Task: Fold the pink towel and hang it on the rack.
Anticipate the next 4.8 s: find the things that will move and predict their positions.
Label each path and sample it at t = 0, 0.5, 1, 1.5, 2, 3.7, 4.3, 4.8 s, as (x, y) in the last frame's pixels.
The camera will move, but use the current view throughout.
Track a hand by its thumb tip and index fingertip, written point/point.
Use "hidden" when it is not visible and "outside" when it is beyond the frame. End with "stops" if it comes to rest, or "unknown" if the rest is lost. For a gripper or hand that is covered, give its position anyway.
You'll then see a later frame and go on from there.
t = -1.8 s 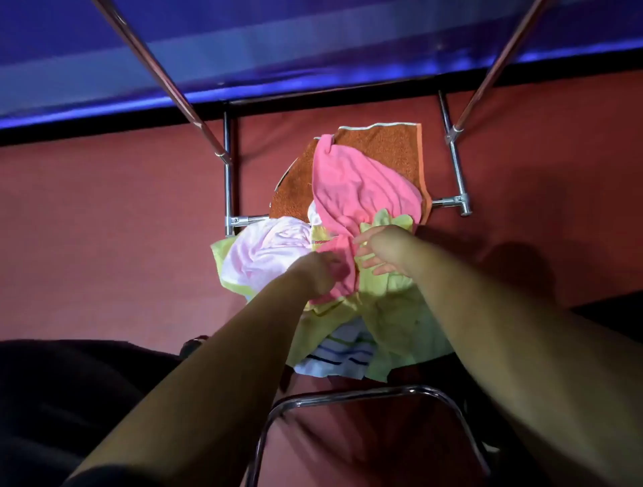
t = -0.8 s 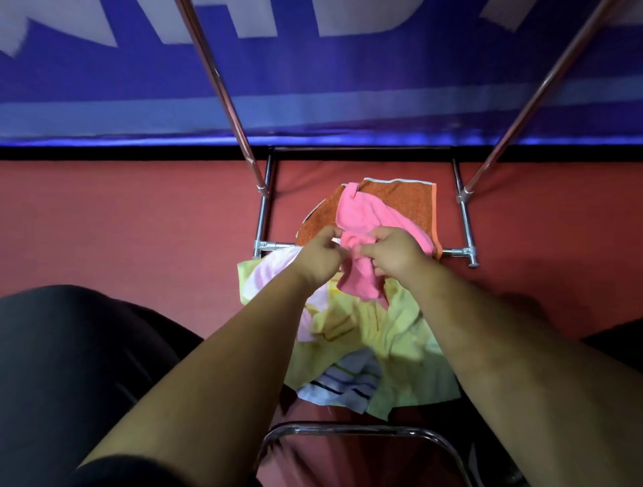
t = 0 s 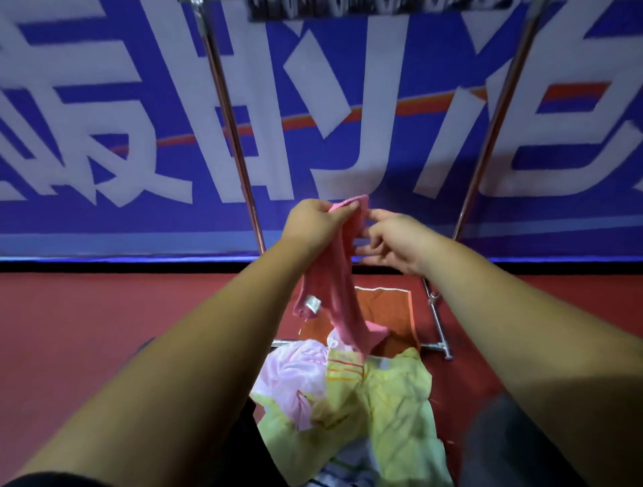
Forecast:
bright pink towel: (335, 279) (340, 228) (356, 226) (373, 217) (347, 207) (342, 262) (338, 240) (331, 195)
left hand: (353, 201)/(336, 227) (379, 96)/(348, 138) (315, 91)/(303, 115) (267, 87)/(269, 101) (261, 92)/(250, 100) (332, 144)/(332, 129) (337, 104)/(329, 104) (325, 73)/(311, 92)
right hand: (374, 246)/(353, 218) (374, 126)/(374, 125) outside outside/(483, 5) (445, 37)/(462, 70) (341, 124)/(335, 143) (331, 119)/(324, 109) (351, 52)/(328, 54)

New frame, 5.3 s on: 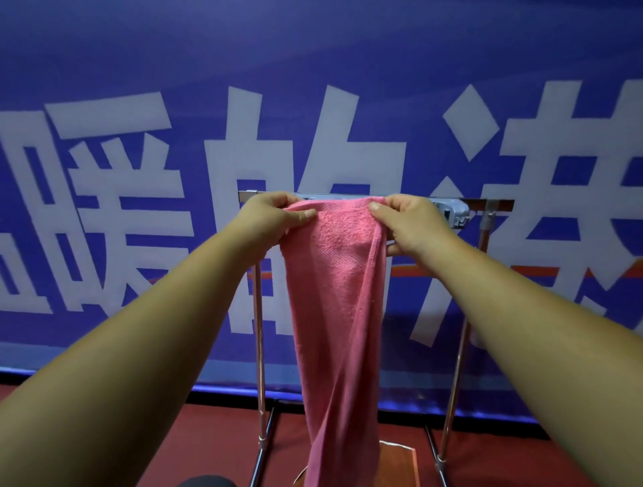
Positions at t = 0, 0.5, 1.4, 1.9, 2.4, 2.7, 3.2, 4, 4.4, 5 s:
bright pink towel: (340, 341) (327, 321) (334, 342) (335, 357) (339, 360) (343, 353) (335, 337) (346, 319) (349, 331) (341, 373)
left hand: (316, 214)/(311, 213) (306, 167)/(307, 162) (305, 209)/(299, 211) (331, 212)/(329, 212) (339, 221)/(348, 215) (342, 219)/(342, 206) (339, 215)/(338, 231) (340, 237)/(347, 241) (323, 246)/(326, 251) (314, 326)/(340, 363)
right hand: (373, 206)/(365, 212) (381, 174)/(374, 177) (372, 213)/(368, 211) (348, 219)/(346, 215) (345, 210)/(342, 215) (344, 209)/(343, 213) (355, 194)/(346, 202) (380, 234)/(351, 254) (348, 304)/(340, 306) (351, 350)/(349, 331)

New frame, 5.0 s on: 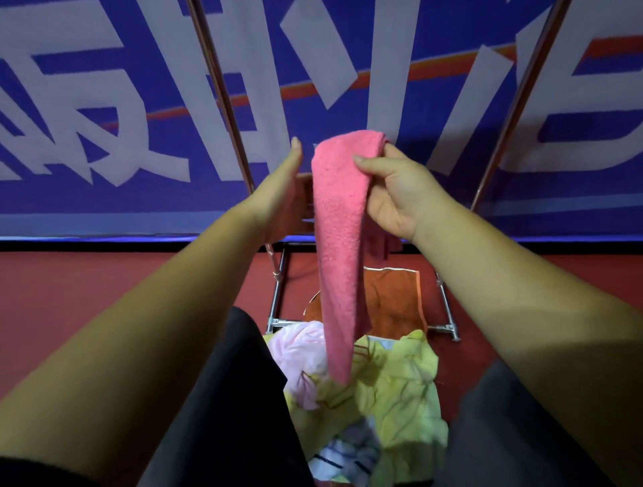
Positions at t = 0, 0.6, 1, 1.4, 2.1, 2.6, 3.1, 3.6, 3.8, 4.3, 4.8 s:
bright pink towel: (342, 201) (354, 220) (356, 220) (362, 199) (364, 202) (372, 202) (373, 196) (362, 199) (361, 202) (363, 219) (355, 222)
left hand: (300, 143)/(340, 190) (348, 246)/(345, 240) (368, 260)/(339, 233) (361, 252)/(334, 248) (326, 230)/(324, 206) (349, 224)/(342, 210) (372, 235)/(342, 199) (359, 232)/(349, 222) (344, 228)/(343, 220) (353, 218)/(359, 200) (327, 244)/(331, 235)
right hand: (352, 170)/(350, 148) (362, 203)/(389, 181) (371, 206)/(389, 185) (372, 198)/(389, 175) (371, 198)/(393, 177) (382, 188)/(413, 169) (383, 198)/(411, 175) (368, 202)/(369, 189) (376, 218)/(372, 195) (362, 235)/(392, 232) (376, 232)/(370, 235)

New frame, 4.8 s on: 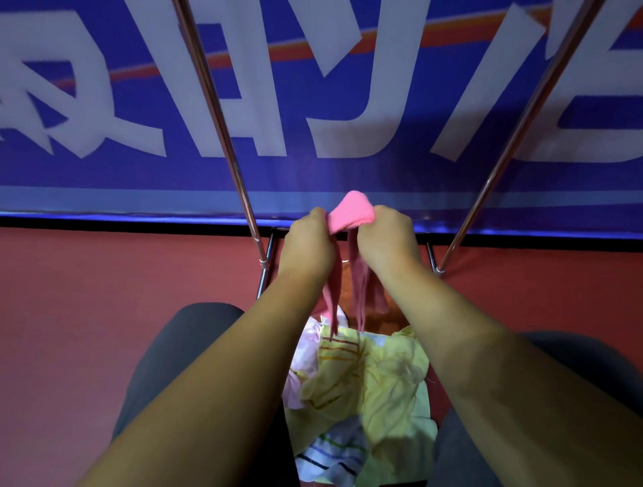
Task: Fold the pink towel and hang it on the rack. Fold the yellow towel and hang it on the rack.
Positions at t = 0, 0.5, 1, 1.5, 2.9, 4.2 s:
bright pink towel: (352, 213) (352, 130) outside outside (247, 83) (247, 83)
left hand: (319, 237)/(324, 228) (297, 162)/(297, 154) outside outside (261, 162)/(250, 175) (335, 376)/(332, 367)
right hand: (376, 227)/(368, 228) (388, 127)/(378, 118) outside outside (313, 174)/(313, 187) (358, 361)/(359, 366)

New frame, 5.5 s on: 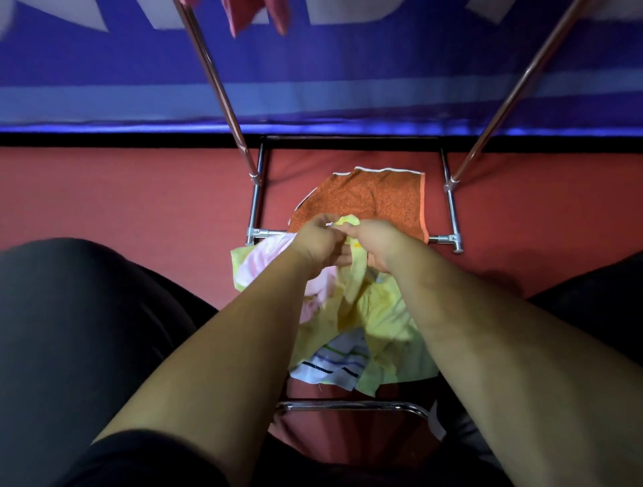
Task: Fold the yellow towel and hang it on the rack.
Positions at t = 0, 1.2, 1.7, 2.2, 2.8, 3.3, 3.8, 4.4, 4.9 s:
yellow towel with red and orange stripes: (350, 276) (397, 305) (414, 286) (417, 311) (399, 324) (374, 281) (367, 276) (390, 243) hidden
left hand: (339, 238)/(341, 227) (345, 203)/(323, 205) (327, 180)/(340, 184) (299, 173)/(329, 175) (328, 177)/(346, 169) (354, 145)/(354, 164) (369, 149)/(354, 157) (349, 167)/(322, 177) outside
right hand: (342, 230)/(334, 232) (485, 82)/(472, 126) (468, 87)/(452, 110) (418, 98)/(403, 118) (372, 146)/(368, 164) (372, 142)/(374, 129) (372, 141)/(364, 146) (417, 90)/(409, 115) outside

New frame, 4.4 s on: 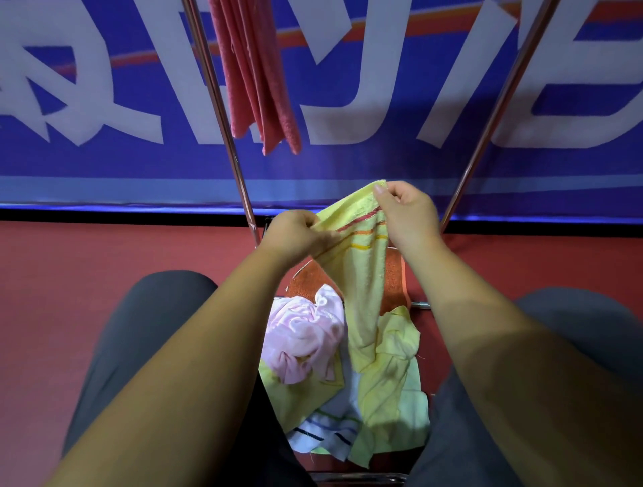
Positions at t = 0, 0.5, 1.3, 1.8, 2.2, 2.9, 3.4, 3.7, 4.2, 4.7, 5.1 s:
yellow towel with red and orange stripes: (358, 266) (354, 221) (343, 86) (339, 144) (330, 188) (339, 202) (338, 170) (343, 152) (341, 203) (334, 229) (338, 196)
left hand: (337, 234)/(318, 241) (307, 131)/(301, 113) outside outside outside (347, 11)/outside (345, 22)/(320, 32) (352, 122)/(354, 123) (331, 112)/(343, 117) (308, 158)/(326, 196) (315, 243)/(320, 249)
right hand: (379, 187)/(376, 201) (411, 99)/(404, 121) outside outside outside outside outside outside (390, 125)/(329, 166) (337, 204)/(329, 203) (340, 188)/(341, 172)

